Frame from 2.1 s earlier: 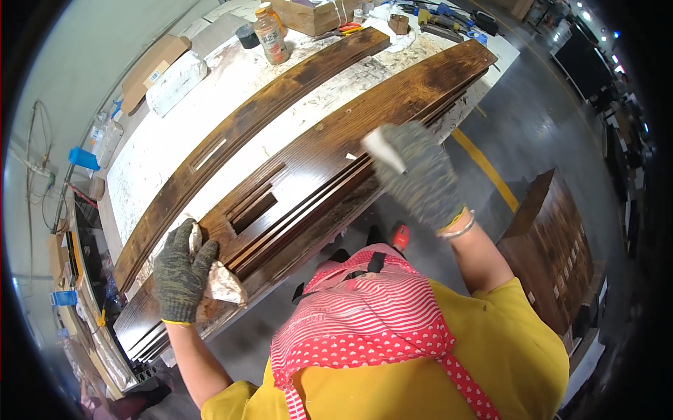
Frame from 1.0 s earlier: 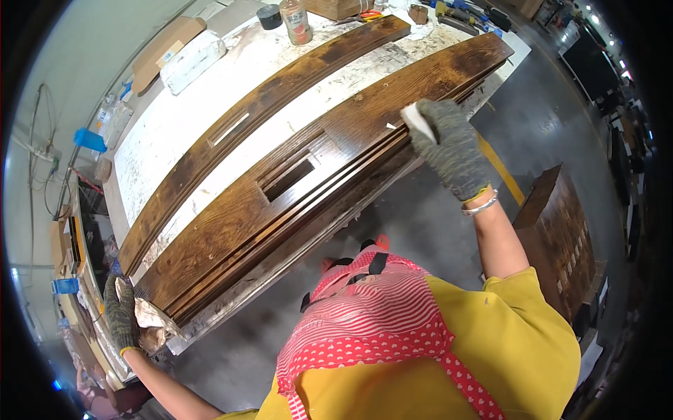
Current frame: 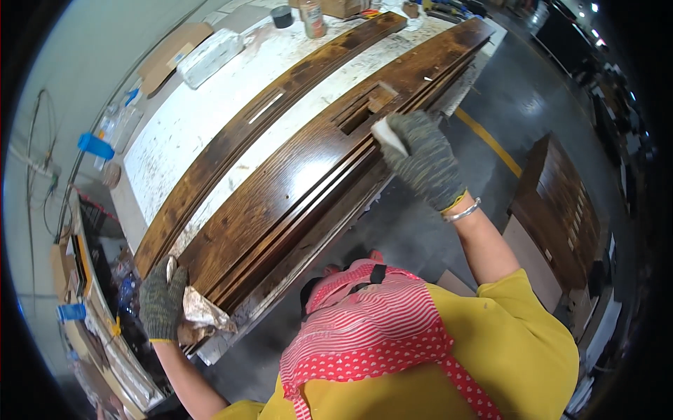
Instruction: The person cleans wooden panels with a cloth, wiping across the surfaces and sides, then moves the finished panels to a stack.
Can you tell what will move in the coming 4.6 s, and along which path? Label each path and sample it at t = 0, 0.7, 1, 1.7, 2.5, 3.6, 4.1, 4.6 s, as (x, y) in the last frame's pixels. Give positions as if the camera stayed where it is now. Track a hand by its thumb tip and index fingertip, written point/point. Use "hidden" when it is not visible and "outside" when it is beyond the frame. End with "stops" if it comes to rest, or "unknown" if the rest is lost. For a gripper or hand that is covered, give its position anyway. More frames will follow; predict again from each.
stained white cloth: (200, 312) (181, 322) (157, 338) (155, 345) (164, 379) (211, 336) (209, 342) (204, 356)
small white sanding pad: (387, 135) (259, 241) (253, 252) (196, 302) (141, 303) hidden (152, 287) (202, 224)
left hand: (179, 272)/(165, 262) (168, 284)/(156, 266) (145, 308)/(137, 287) (147, 318)/(141, 296) (146, 353)/(147, 342) (212, 341)/(203, 321) (204, 339)/(194, 318) (203, 345)/(190, 325)
right hand: (386, 150)/(385, 123) (275, 248)/(268, 227) (258, 254)/(258, 240) (208, 311)/(196, 300) (151, 317)/(139, 295) (139, 282)/(136, 280) (156, 288)/(160, 280) (199, 227)/(211, 220)

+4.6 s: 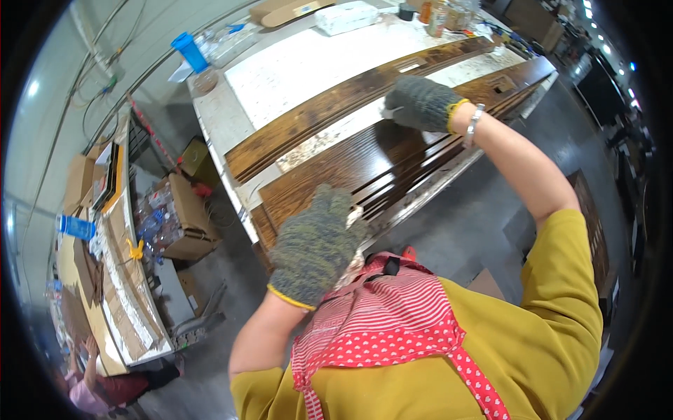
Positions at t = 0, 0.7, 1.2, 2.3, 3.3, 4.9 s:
stained white cloth: (353, 252) (320, 219) (430, 144) (475, 110) (482, 104) (477, 104)
small white sanding pad: (387, 112) (427, 92) (449, 81) hidden hidden (530, 41)
left hand: (360, 233)/(353, 204) (335, 180)/(317, 174) (450, 117)/(431, 115) (477, 83)/(466, 77) (479, 88)/(468, 82) (465, 86)/(454, 81)
right hand: (386, 112)/(395, 113) (416, 101)/(421, 102) (455, 83)/(456, 83) (498, 67)/(498, 65) (520, 62)/(521, 62) (537, 47)/(532, 39)

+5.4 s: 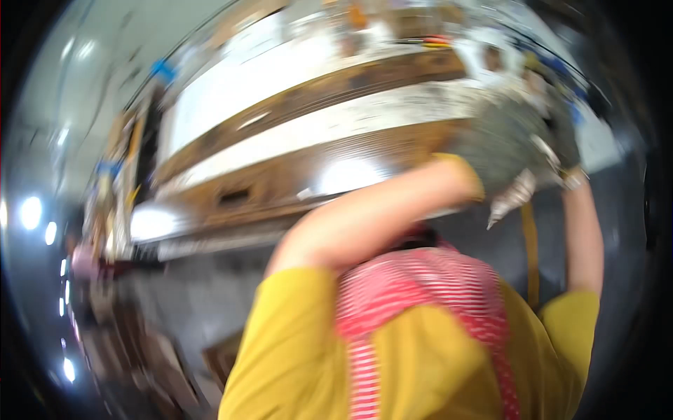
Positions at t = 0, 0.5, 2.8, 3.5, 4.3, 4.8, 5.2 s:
stained white cloth: (517, 189) (360, 179) hidden (218, 210) (233, 199) (211, 191) (211, 212)
small white sanding pad: (541, 86) (537, 91) hidden (471, 90) (443, 94) (445, 69) (397, 70)
long brown wooden panel with slot: (271, 186) (271, 186) (289, 182) (279, 183) (275, 172) (275, 168) (285, 167)
left hand: (520, 168)/(528, 143) (349, 203)/(335, 160) (154, 210)/(155, 207) (209, 218)/(211, 195) (240, 171)/(243, 158) (212, 177)/(210, 161) (208, 193)/(203, 182)
right hand: (531, 117)/(533, 86) (554, 103)/(548, 87) (546, 109)/(544, 90) (479, 100)/(478, 85) (454, 107)/(451, 88) (450, 79)/(448, 65) (402, 89)/(401, 61)

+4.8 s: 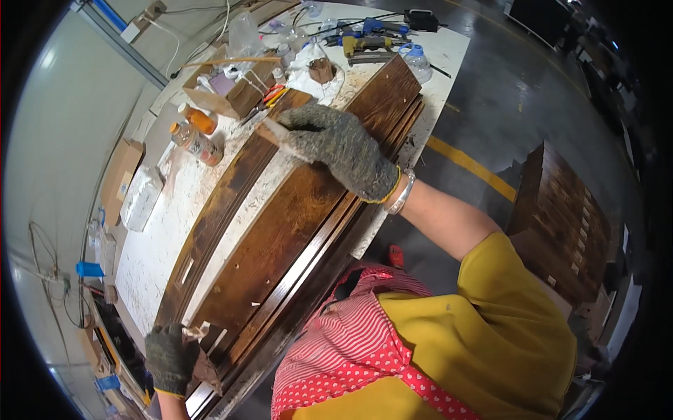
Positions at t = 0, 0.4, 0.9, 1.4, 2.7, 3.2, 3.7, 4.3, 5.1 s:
stained white cloth: (201, 357) (215, 372) (205, 390) (239, 390) (313, 266) (312, 266) (226, 368) (228, 357) (191, 408)
small white sanding pad: (278, 135) (242, 175) (311, 184) (424, 66) (419, 103) (396, 138) (354, 192) (290, 289) (280, 291)
long brown wooden panel with slot: (229, 304) (232, 300) (240, 316) (234, 319) stops
left hand: (192, 346)/(180, 334) (200, 360)/(189, 354) (185, 379)/(161, 366) (239, 365)/(200, 331) (315, 254)/(289, 204) (313, 249)/(288, 204) (222, 343)/(205, 324) (216, 331)/(205, 314) (170, 384)/(159, 376)
right hand: (285, 141)/(278, 129) (255, 188)/(241, 163) (321, 187)/(313, 171) (433, 66)/(423, 57) (427, 118)/(422, 95) (403, 157)/(400, 130) (367, 210)/(356, 191) (308, 303)/(292, 285) (287, 302)/(284, 287)

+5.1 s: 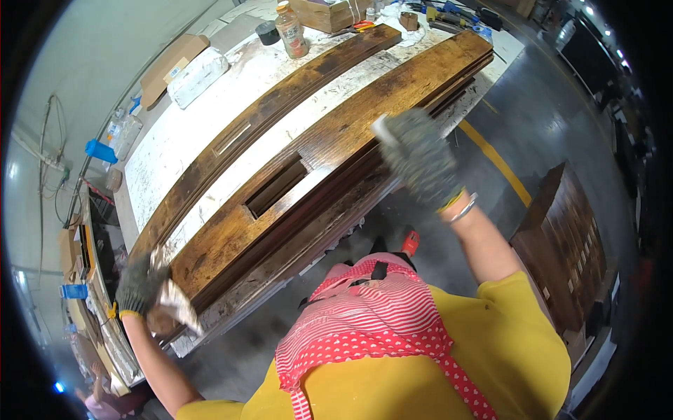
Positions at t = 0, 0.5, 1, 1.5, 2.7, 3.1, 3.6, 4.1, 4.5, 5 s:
stained white cloth: (173, 308) (179, 312) (185, 302) (152, 349) (158, 353) (158, 354) (152, 367) (179, 346) stops
small white sanding pad: (382, 130) (327, 177) (248, 248) (191, 301) (164, 328) (138, 346) (139, 308) (140, 340) (124, 317) (138, 307)
left hand: (160, 267)/(149, 256) (164, 275)/(153, 268) (168, 269)/(162, 261) (139, 328)/(130, 309) (153, 344)/(141, 326) (154, 340)/(143, 325) (142, 356)/(139, 341) (177, 344)/(164, 325) (171, 341)/(160, 325) (171, 338)/(160, 324)
right hand: (386, 143)/(386, 128) (336, 186)/(330, 168) (261, 259)/(252, 242) (208, 306)/(198, 299) (174, 333)/(160, 327) (151, 351)/(146, 348) (145, 313)/(133, 300) (141, 336)/(140, 333) (127, 319)/(128, 314) (138, 307)/(140, 301)

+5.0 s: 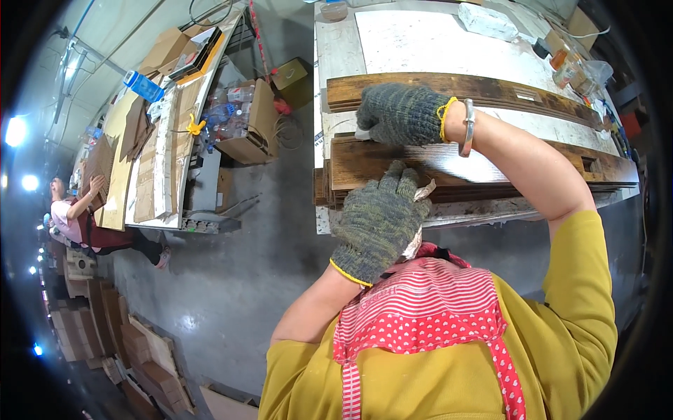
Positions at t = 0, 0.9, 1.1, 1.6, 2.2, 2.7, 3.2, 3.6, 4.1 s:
stained white cloth: (419, 218) (411, 228) (408, 228) (397, 241) (387, 185) (386, 187) (404, 177) (467, 169) (468, 172)
small white sanding pad: (363, 133) (394, 131) (434, 132) (497, 133) (517, 143) (495, 180) (567, 181) (539, 178) (593, 189)
left hand: (423, 205)/(410, 178) (419, 202)/(405, 179) (414, 202)/(398, 180) (399, 215)/(415, 194) (429, 149)/(403, 142) (429, 147)/(405, 141) (445, 145)/(425, 133) (497, 146)/(479, 137) (488, 150)/(482, 140)
right hand: (374, 133)/(375, 129) (406, 131)/(408, 129) (437, 127)/(443, 134) (500, 135)/(503, 136) (526, 153)/(523, 150) (502, 197)/(499, 186) (572, 192)/(569, 183) (543, 190)/(543, 185) (591, 200)/(591, 190)

